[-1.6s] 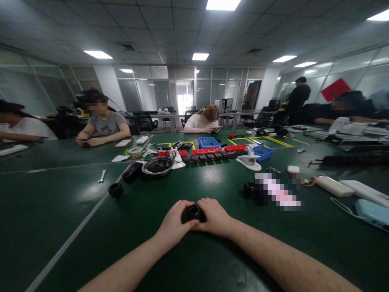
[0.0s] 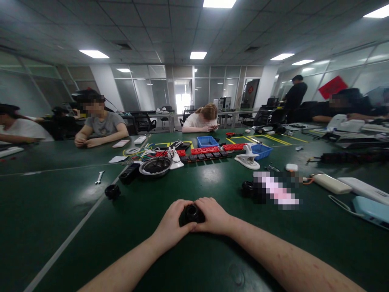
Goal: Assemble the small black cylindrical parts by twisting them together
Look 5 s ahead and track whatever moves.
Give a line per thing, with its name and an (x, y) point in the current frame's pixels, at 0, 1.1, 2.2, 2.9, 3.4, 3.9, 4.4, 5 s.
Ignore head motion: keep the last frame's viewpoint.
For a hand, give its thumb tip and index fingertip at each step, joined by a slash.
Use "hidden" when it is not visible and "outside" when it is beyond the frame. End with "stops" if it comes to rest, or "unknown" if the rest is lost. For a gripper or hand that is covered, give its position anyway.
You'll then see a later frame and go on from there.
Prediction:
right hand: (190, 230)/(194, 212) (198, 228)/(197, 217) (192, 227)/(198, 216) (193, 226)/(198, 216) (195, 226)/(195, 215) (192, 227)/(196, 213) (194, 229)/(197, 216) (197, 227)/(195, 216)

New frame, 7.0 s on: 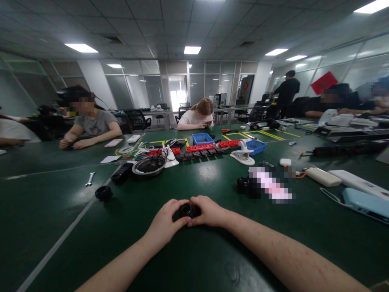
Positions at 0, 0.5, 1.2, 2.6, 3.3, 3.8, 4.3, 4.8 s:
right hand: (188, 227)/(192, 212) (190, 226)/(188, 214) (186, 227)/(188, 212) (184, 227)/(190, 210) (185, 226)/(192, 211) (191, 223)/(190, 213) (185, 224)/(186, 206) (186, 222)/(190, 211)

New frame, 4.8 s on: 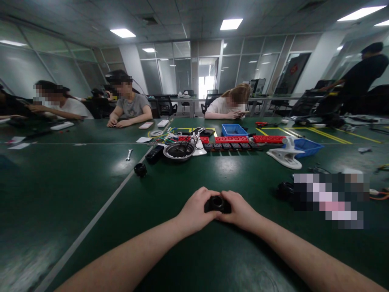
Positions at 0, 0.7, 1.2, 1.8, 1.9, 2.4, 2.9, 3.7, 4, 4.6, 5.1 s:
left hand: (219, 215)/(222, 197) (220, 215)/(222, 200) (219, 213)/(221, 197) (219, 208)/(217, 196) (218, 209)/(219, 195) (219, 226)/(222, 208) (216, 219)/(221, 203) (216, 219)/(219, 201) (221, 223)/(218, 205) (217, 221)/(221, 203) (220, 217)/(217, 201)
right hand: (216, 216)/(221, 206) (222, 218)/(218, 206) (215, 220)/(215, 203) (214, 212)/(222, 205) (213, 215)/(220, 202) (219, 231)/(221, 212) (218, 227)/(215, 207) (218, 226)/(216, 209) (218, 222)/(221, 211) (220, 224)/(218, 212) (217, 218)/(221, 208)

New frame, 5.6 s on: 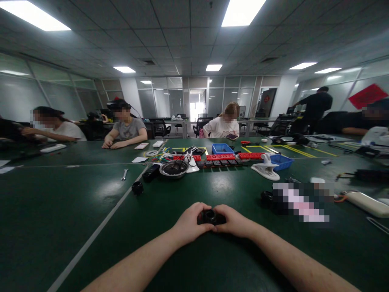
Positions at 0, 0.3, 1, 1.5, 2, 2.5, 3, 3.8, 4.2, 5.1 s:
right hand: (214, 230)/(214, 221) (210, 228)/(215, 219) (210, 228)/(215, 220) (211, 231)/(208, 213) (209, 229)/(214, 219) (213, 229)/(213, 219) (213, 231)/(210, 218) (214, 230)/(211, 220) (209, 228)/(214, 219) (209, 228)/(212, 216)

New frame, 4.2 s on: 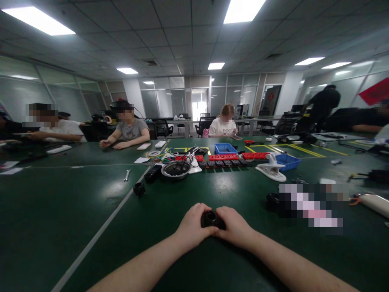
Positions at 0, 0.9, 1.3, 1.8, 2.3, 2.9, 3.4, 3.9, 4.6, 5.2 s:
left hand: (215, 230)/(212, 214) (214, 231)/(212, 214) (214, 229)/(217, 212) (214, 228)/(215, 211) (214, 226)/(213, 213) (212, 222)/(211, 210) (212, 228)/(210, 206) (211, 225)/(211, 212) (210, 227)/(208, 213) (210, 230)/(211, 214)

